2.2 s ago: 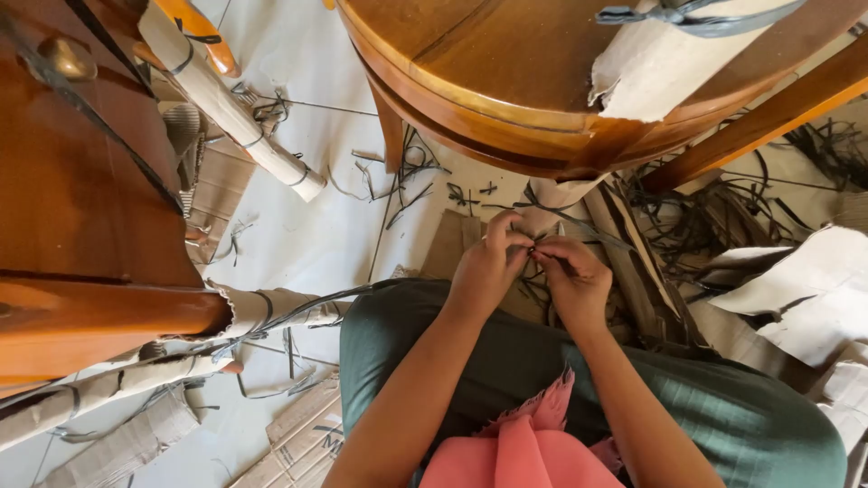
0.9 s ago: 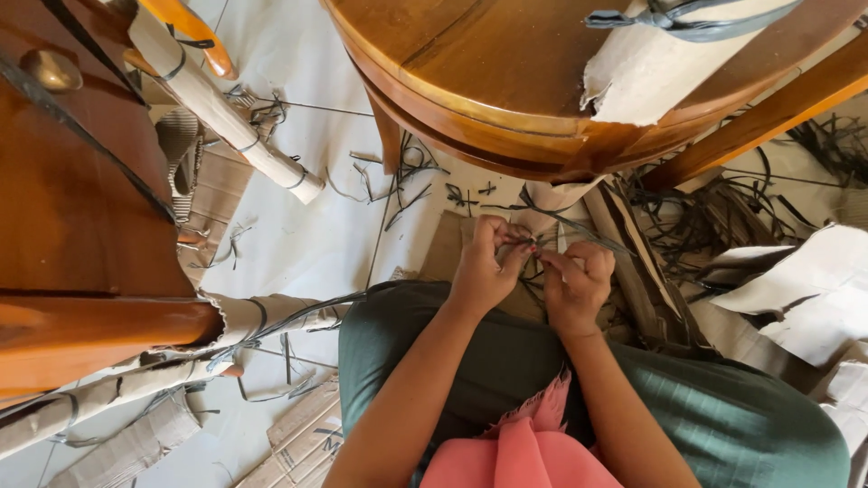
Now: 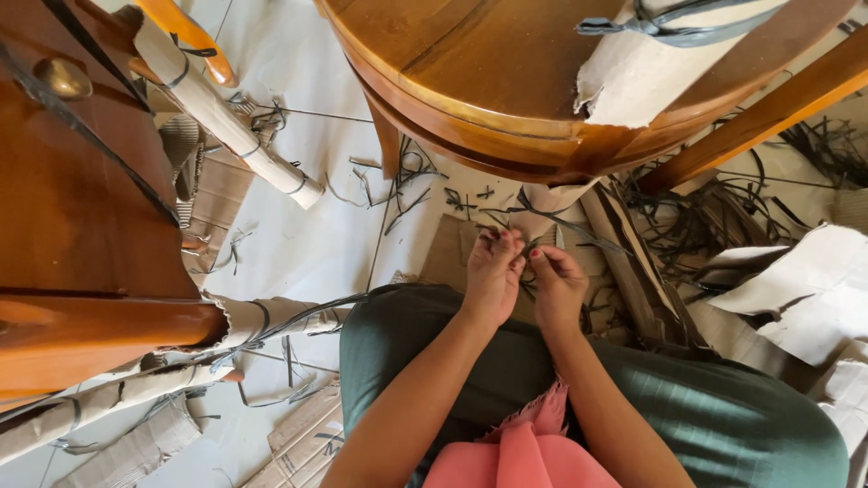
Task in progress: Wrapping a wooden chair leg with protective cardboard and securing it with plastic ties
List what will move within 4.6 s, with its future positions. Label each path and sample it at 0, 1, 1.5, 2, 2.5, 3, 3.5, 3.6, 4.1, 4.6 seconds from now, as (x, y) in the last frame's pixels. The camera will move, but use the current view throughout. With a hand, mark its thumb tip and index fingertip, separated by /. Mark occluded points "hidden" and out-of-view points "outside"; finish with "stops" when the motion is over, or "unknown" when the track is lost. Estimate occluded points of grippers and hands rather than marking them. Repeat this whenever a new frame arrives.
left hand: (509, 231)/(498, 243) (522, 258)/(515, 235) (515, 256)/(501, 230) (517, 254)/(494, 220) (507, 249)/(486, 234) (489, 253)/(485, 258) (526, 343)/(509, 337) (527, 344)/(511, 339) (527, 342)/(515, 324) (550, 318)/(543, 296)
right hand: (534, 252)/(538, 249) (534, 244)/(542, 244) (535, 246)/(526, 240) (532, 247)/(528, 244) (531, 251)/(526, 251) (573, 250)/(577, 235) (531, 293)/(553, 277) (527, 298)/(538, 285) (566, 289)/(566, 287) (626, 277)/(626, 272)

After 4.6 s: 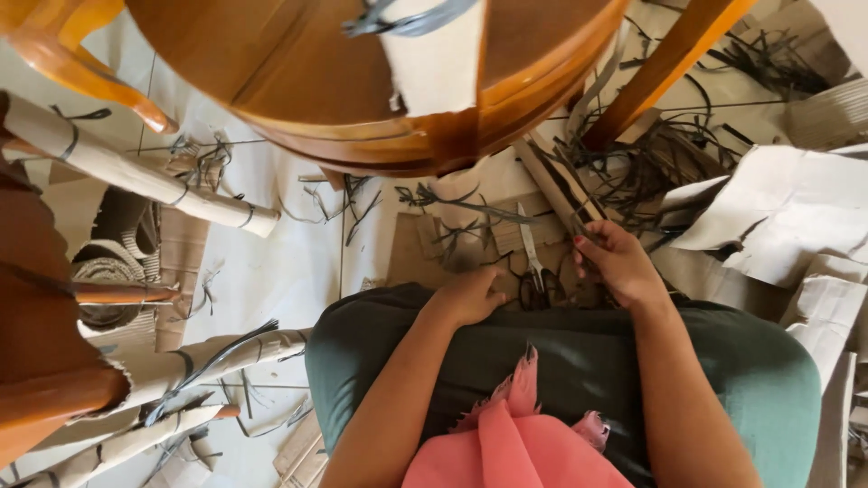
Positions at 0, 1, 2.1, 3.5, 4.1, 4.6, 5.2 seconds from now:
dark plastic tie: (586, 230) hidden (577, 259) (491, 287) (497, 264) (486, 211) (469, 235)
left hand: (506, 296)/(500, 275) (530, 316)/(521, 294) (520, 321)/(514, 299) (472, 277)/(471, 283) (430, 276)/(438, 273) (408, 235)/(397, 200) (416, 248)/(417, 246)
right hand: (577, 239)/(579, 234) (570, 270)/(568, 273) (575, 259)/(581, 264) (499, 297)/(491, 272) (565, 271)/(557, 268) (554, 222)/(545, 206) (504, 237)/(509, 244)

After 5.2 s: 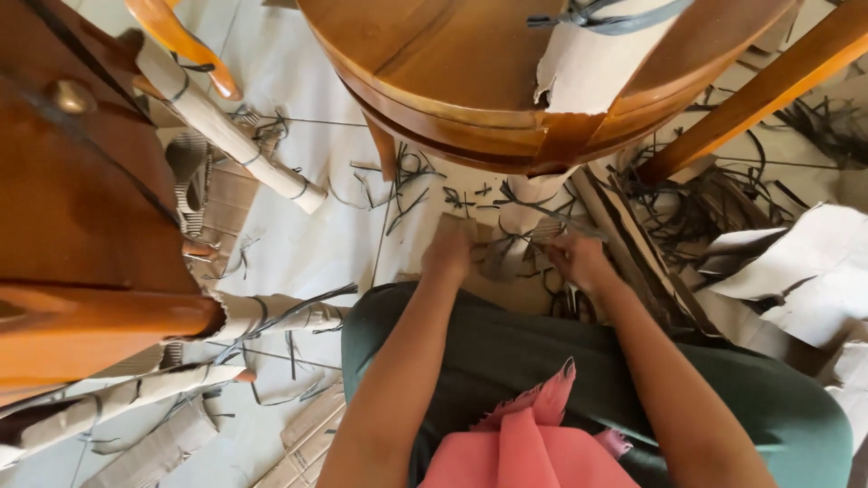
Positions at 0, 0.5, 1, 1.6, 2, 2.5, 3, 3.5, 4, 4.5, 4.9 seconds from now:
dark plastic tie: (515, 241) (514, 269) (509, 282) (514, 270) (501, 265) (501, 274) (501, 286) (508, 279) (505, 269) (518, 265) (528, 270)
left hand: (465, 245)/(464, 243) (500, 284)/(496, 288) (503, 284)/(527, 278) (507, 279)/(503, 272) (490, 261)/(491, 257) (514, 291)/(498, 278) (502, 299)/(500, 293) (477, 277)/(481, 285) (467, 278)/(468, 282) (503, 274)/(494, 271) (521, 276)/(519, 276)
right hand: (548, 249)/(551, 257) (524, 286)/(523, 284) (510, 300)/(510, 296) (514, 281)/(521, 276) (507, 277)/(506, 284) (507, 289)/(498, 283) (510, 295)/(506, 285) (533, 289)/(537, 290) (544, 262)/(544, 259) (542, 265)/(545, 264) (549, 279)/(547, 279)

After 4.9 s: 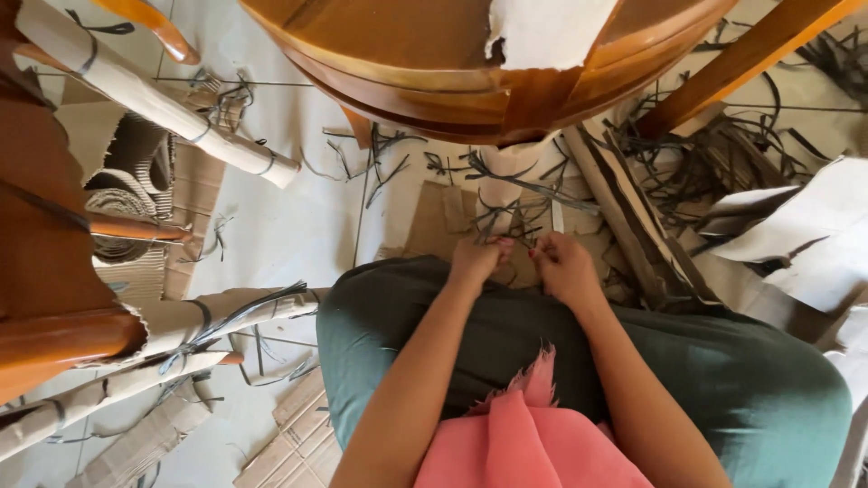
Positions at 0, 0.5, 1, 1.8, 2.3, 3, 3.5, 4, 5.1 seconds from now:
dark plastic tie: (517, 244) (499, 247) (502, 239) (488, 247) stops
left hand: (510, 250)/(508, 250) (465, 251)/(473, 249) (477, 243)/(480, 240) (510, 251)/(481, 240) (496, 252)/(478, 237) (491, 252)/(480, 240) (486, 256)/(481, 242) (485, 257)/(478, 241) (478, 250)/(480, 251)
right hand: (538, 253)/(536, 253) (526, 259)/(531, 264) (539, 249)/(525, 239) (485, 272)/(480, 275) (488, 260)/(484, 252) (505, 248)/(507, 244) (491, 244)/(496, 241) (494, 244)/(495, 241) (489, 248)/(489, 254)

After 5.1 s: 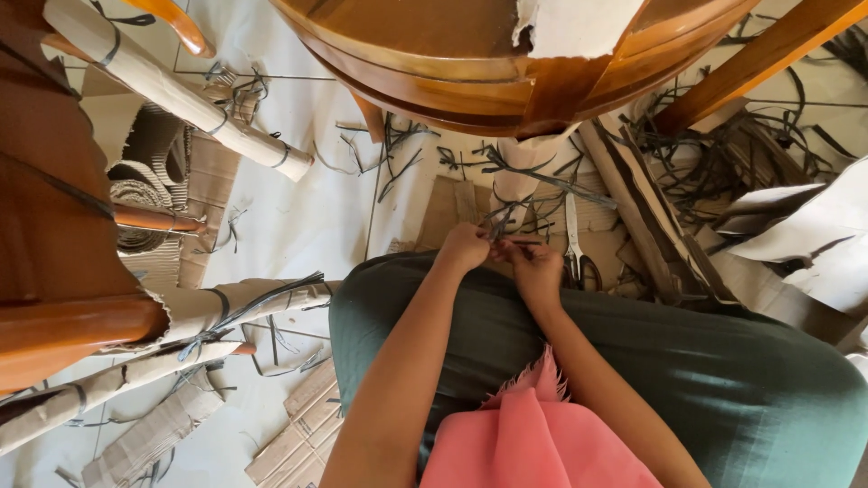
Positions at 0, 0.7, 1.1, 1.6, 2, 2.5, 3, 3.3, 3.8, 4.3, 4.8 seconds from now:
round wooden chair: (506, 30) (506, 30) (506, 30) (506, 30) outside outside outside outside outside outside outside
dark plastic tie: (511, 203) (511, 203) (511, 203) (511, 203) (524, 201) (439, 188) (412, 190) (405, 197) (393, 198) (388, 178) (397, 163)
dark plastic tie: (499, 236) (512, 233) (509, 233) (512, 223) (532, 219) (461, 198) (441, 205) (428, 207) (416, 221) (404, 202) (409, 186)
left hand: (488, 241)/(489, 243) (488, 233)/(495, 234) (477, 225)/(485, 232) (503, 243)/(492, 189) (535, 196)/(509, 168) (462, 181)/(414, 164) (413, 193)/(393, 170) (409, 187)/(392, 171) (372, 193)/(398, 178) (360, 161)/(384, 163) (378, 141)/(381, 136)
right hand: (500, 239)/(500, 245) (530, 228)/(527, 234) (538, 225)/(534, 235) (519, 230)/(523, 211) (522, 224)/(520, 208) (432, 207)/(439, 207) (436, 222)/(430, 196) (585, 116)/(604, 114) (594, 60)/(611, 32) (623, 132)/(641, 105) (625, 152)/(677, 111)

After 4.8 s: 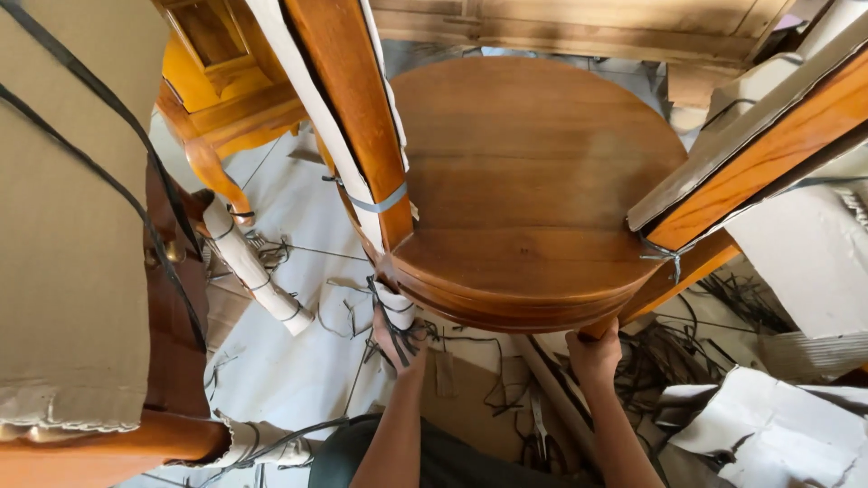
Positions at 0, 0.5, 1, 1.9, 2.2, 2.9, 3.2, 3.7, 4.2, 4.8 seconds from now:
round wooden chair: (515, 190) (509, 208) stops
folded brown cardboard strip: (559, 400) (559, 400) (572, 397) (578, 385) (576, 380) (613, 409) (616, 409) (637, 341) (653, 320) (573, 347)
left hand: (387, 308)/(387, 304) (495, 327)/(435, 325) (566, 434)/(547, 452) (558, 398)/(516, 372) (560, 406)/(536, 371) (548, 392)/(562, 391) (516, 451)/(562, 374) (580, 359)/(581, 339) (591, 346)/(584, 314) (552, 331)/(537, 311)
right hand: (574, 339)/(607, 314) (591, 391)/(597, 366) (580, 405)/(587, 389) (594, 398)/(576, 375) (587, 389)/(579, 376) (620, 409)/(605, 365) (639, 410)/(612, 385) (604, 409)/(632, 324) (604, 356)/(677, 289) (619, 346)/(645, 304)

